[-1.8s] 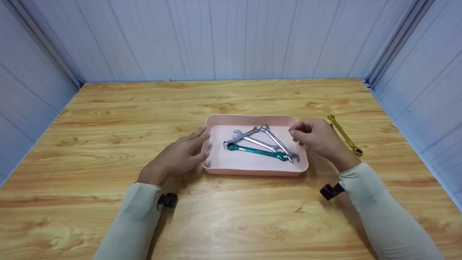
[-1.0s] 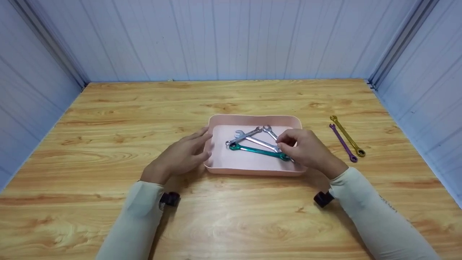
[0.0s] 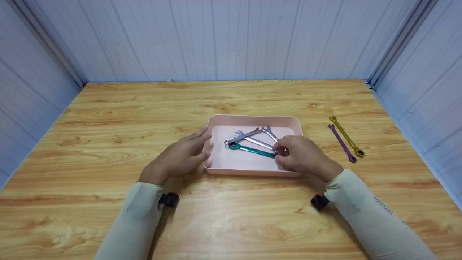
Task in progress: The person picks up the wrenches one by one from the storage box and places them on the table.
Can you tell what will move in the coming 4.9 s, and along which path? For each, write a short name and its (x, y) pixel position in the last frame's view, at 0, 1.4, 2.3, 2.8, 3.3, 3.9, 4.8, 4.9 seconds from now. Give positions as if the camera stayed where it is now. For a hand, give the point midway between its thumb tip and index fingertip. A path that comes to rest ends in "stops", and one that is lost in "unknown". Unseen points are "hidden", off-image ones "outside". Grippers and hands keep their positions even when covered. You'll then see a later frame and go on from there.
right hand: (273, 155) (272, 162) (276, 164) (277, 163) (277, 160) stops

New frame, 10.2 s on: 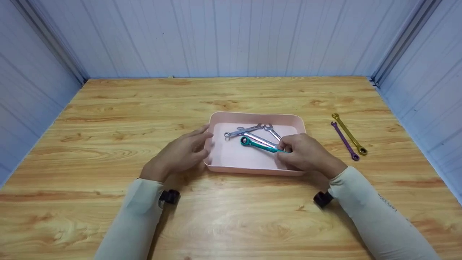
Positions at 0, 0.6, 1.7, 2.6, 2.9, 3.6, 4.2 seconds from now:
green ratchet wrench: (268, 147) (269, 148) (270, 145) (270, 142) (271, 141) (273, 135) (282, 125)
right hand: (276, 154) (277, 154) (277, 151) (277, 148) (278, 147) (282, 141) (288, 130)

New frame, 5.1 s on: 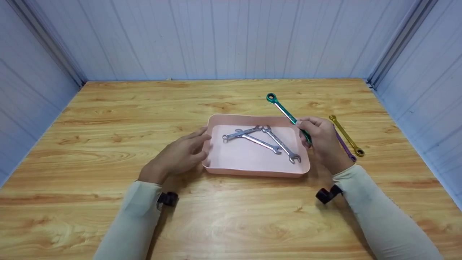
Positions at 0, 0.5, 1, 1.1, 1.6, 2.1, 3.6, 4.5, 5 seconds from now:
green ratchet wrench: (290, 117) (296, 114) (292, 116) (293, 116) (301, 110) (313, 103) (332, 99) (335, 103) (334, 104)
right hand: (293, 121) (297, 118) (295, 119) (295, 119) (305, 113) (316, 105) (335, 99) (338, 102) (337, 103)

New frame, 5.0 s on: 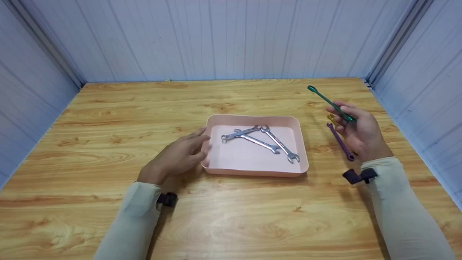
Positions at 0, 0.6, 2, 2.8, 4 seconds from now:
green ratchet wrench: (332, 104) (334, 110) (329, 124) (325, 128) (328, 131)
right hand: (335, 103) (337, 107) (327, 118) (325, 126) (327, 138)

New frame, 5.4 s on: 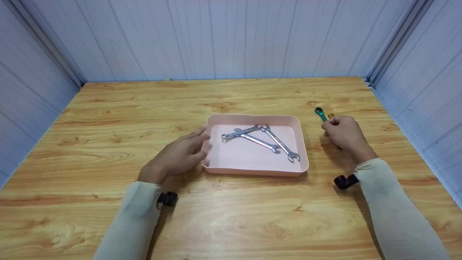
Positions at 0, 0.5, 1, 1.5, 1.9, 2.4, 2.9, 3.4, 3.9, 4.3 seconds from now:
right hand: (321, 125) (312, 125) (302, 126) (291, 130) (287, 134) (284, 141) (282, 149) (282, 154) stops

